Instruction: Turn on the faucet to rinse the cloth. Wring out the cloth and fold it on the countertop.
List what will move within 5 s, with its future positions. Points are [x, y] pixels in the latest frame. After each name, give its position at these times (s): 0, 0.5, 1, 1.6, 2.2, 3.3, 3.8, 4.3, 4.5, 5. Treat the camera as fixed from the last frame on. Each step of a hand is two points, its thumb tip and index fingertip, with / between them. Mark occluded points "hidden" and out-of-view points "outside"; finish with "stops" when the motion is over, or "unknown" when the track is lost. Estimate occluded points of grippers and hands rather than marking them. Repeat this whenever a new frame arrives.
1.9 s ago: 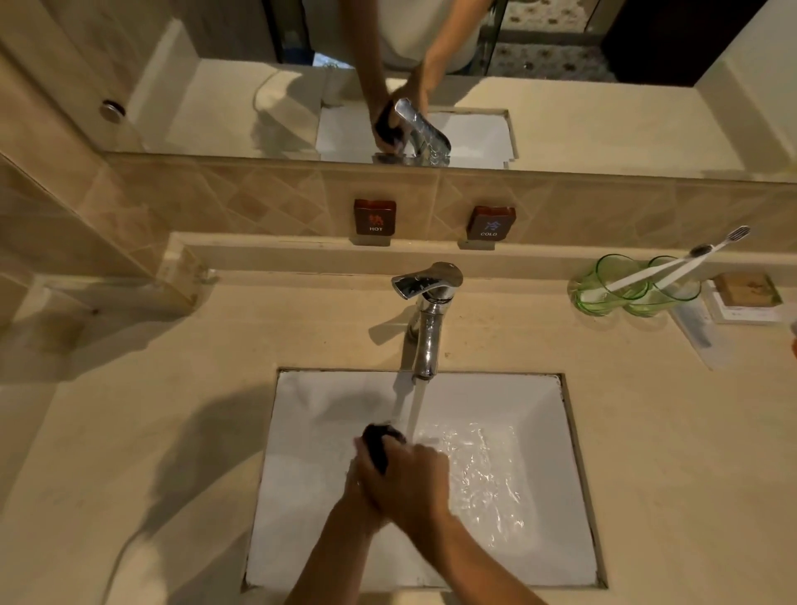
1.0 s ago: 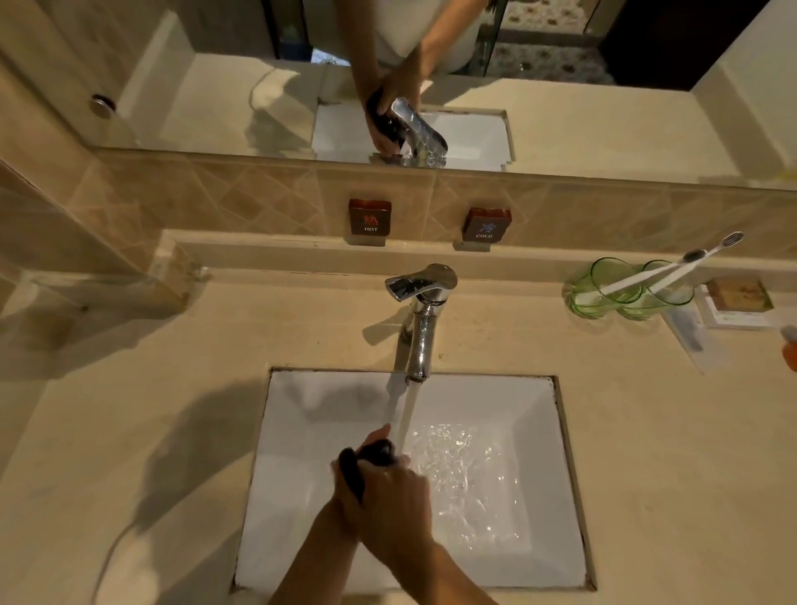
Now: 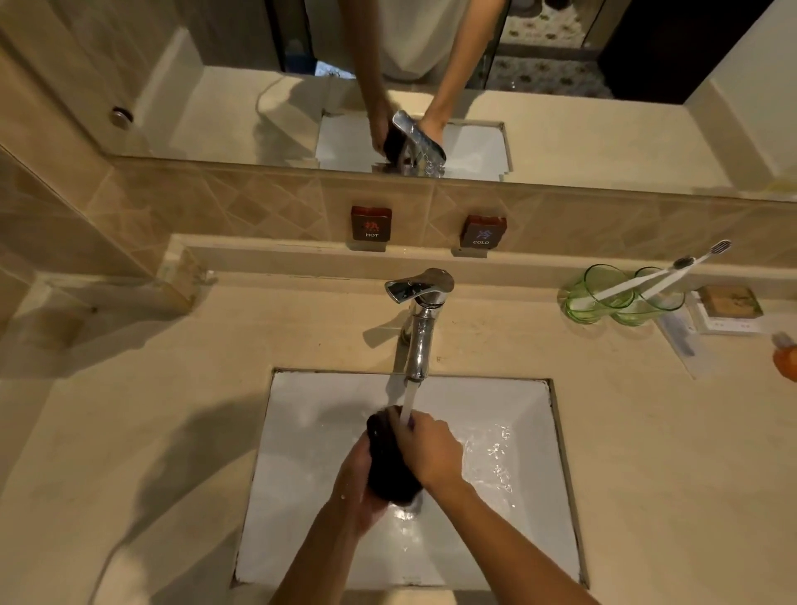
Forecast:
dark purple cloth: hidden hidden [401, 447] [384, 472] [400, 530] outside outside [499, 559] [524, 542] [441, 603]
chrome faucet handle: [418, 286] [418, 286] [419, 292] [394, 322] stops

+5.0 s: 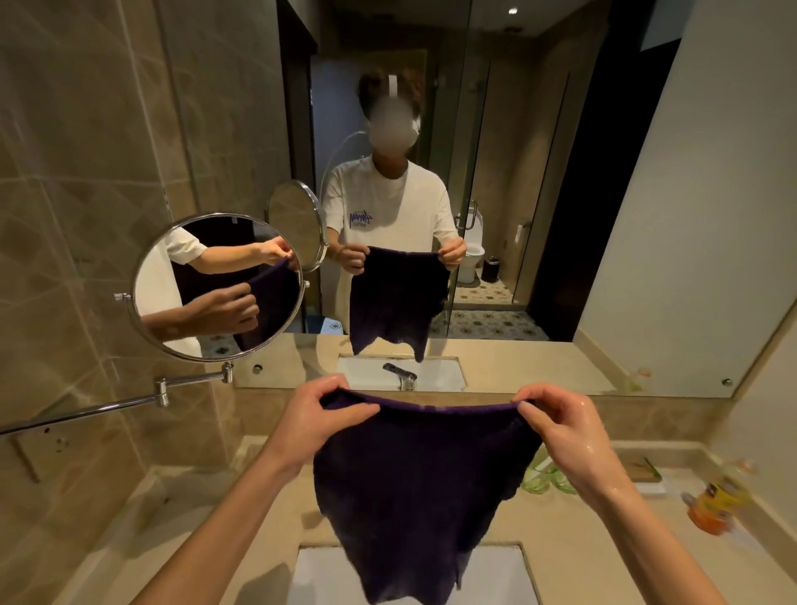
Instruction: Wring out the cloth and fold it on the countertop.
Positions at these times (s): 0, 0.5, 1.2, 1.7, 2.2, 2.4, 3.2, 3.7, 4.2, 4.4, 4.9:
dark purple cloth: [417, 484] [420, 437] [398, 434] [426, 450] [409, 424] [411, 421] [418, 438] [415, 440] [442, 458] [447, 496] [406, 479]
left hand: [379, 406]/[363, 415] [371, 341]/[346, 349] [320, 317]/[308, 322] [382, 353]/[357, 351] [374, 321]/[380, 319] [409, 294]/[423, 305] [399, 318]/[390, 295] [433, 513]/[437, 485] [415, 570]/[410, 568] [405, 529]/[397, 519] [417, 457]/[417, 429]
right hand: [518, 403]/[508, 408] [487, 397]/[478, 388] [520, 412]/[499, 416] [501, 336]/[501, 365] [427, 343]/[456, 364] [428, 324]/[448, 348] [390, 326]/[406, 299] [427, 282]/[439, 310] [460, 327]/[467, 351] [434, 400]/[438, 420] [423, 402]/[407, 410]

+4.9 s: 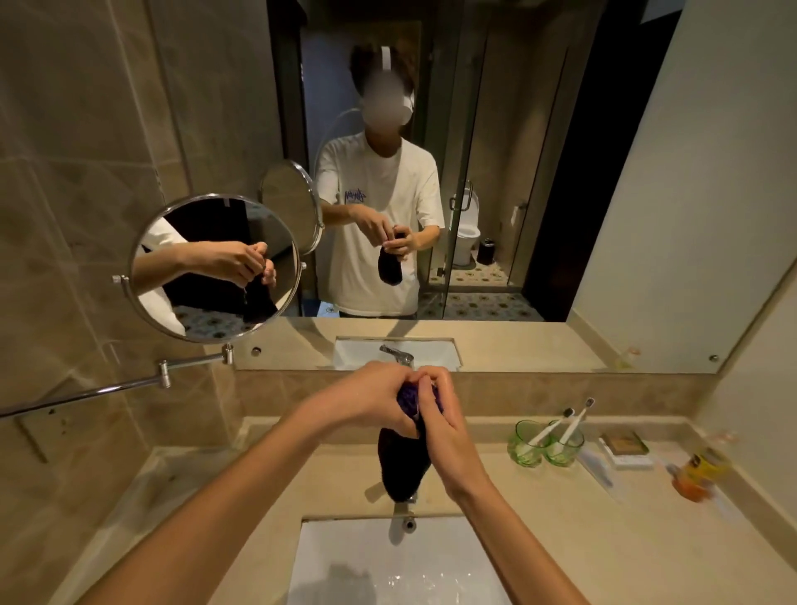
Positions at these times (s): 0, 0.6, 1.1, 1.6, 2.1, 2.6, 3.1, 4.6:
dark purple cloth: [403, 452] [394, 443] [405, 441] [376, 476] [384, 480] [387, 474] [393, 443] [397, 469]
left hand: [414, 430]/[414, 405] [327, 340]/[364, 355] [409, 485]/[418, 464] [353, 428]/[407, 449] [409, 507]/[422, 476] [417, 466]/[439, 489] [408, 473]/[420, 462] [398, 495]/[388, 446]
right hand: [419, 379]/[404, 387] [386, 364]/[391, 366] [409, 360]/[406, 377] [360, 456]/[353, 431] [444, 496]/[408, 417] [396, 442]/[379, 409] [398, 426]/[403, 419] [413, 495]/[404, 472]

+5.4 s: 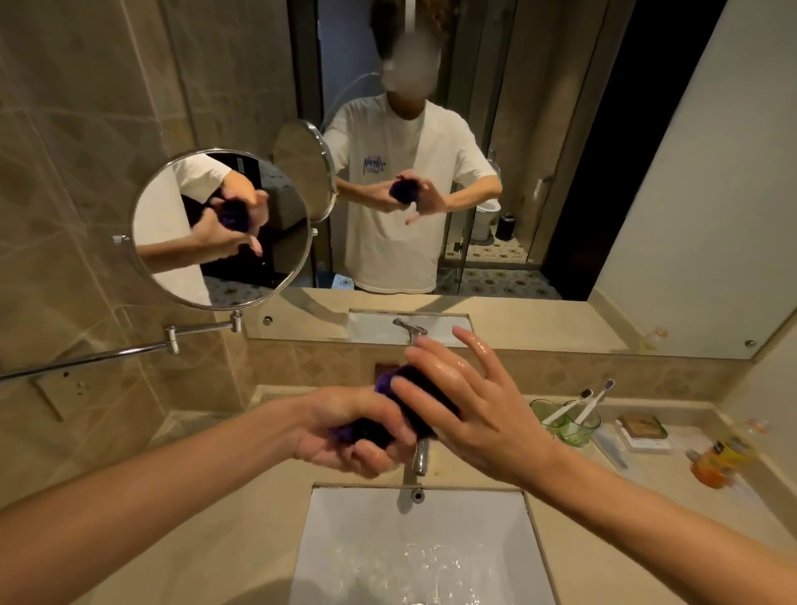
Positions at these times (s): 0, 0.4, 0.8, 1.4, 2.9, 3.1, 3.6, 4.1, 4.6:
dark purple cloth: [398, 409] [409, 409] [407, 427] [397, 441] [390, 432] [392, 437] [380, 439] [393, 420] [386, 451]
left hand: [414, 456]/[412, 447] [415, 454]/[414, 439] [419, 459]/[417, 449] [410, 411]/[454, 460] [415, 479]/[398, 460] [395, 468]/[392, 458] [388, 463]/[379, 462] [393, 454]/[396, 415] [416, 488]/[419, 473]
right hand: [416, 409]/[396, 368] [412, 372]/[403, 344] [425, 405]/[420, 402] [399, 396]/[380, 382] [403, 423]/[401, 403] [404, 434]/[398, 414] [389, 437]/[387, 426] [410, 433]/[399, 398] [402, 395]/[373, 373]

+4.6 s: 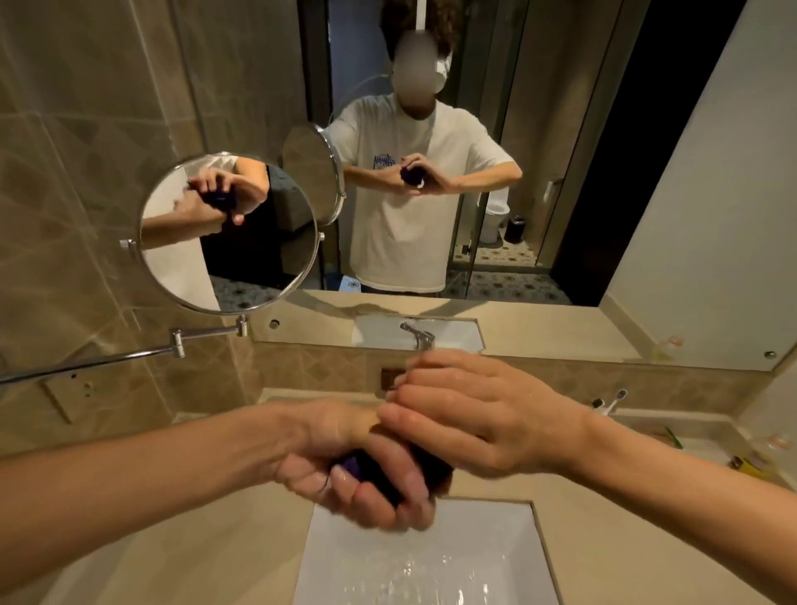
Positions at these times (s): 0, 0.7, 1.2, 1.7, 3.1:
dark purple cloth: [392, 469] [385, 417] [380, 425] [396, 414] [401, 401]
left hand: [423, 511]/[426, 492] [394, 448]/[390, 444] [383, 452]/[375, 444] [397, 463]/[390, 408] [396, 404]/[390, 385]
right hand: [409, 409]/[380, 386] [427, 422]/[415, 408] [398, 420]/[388, 411] [405, 452]/[387, 403] [443, 337]/[437, 351]

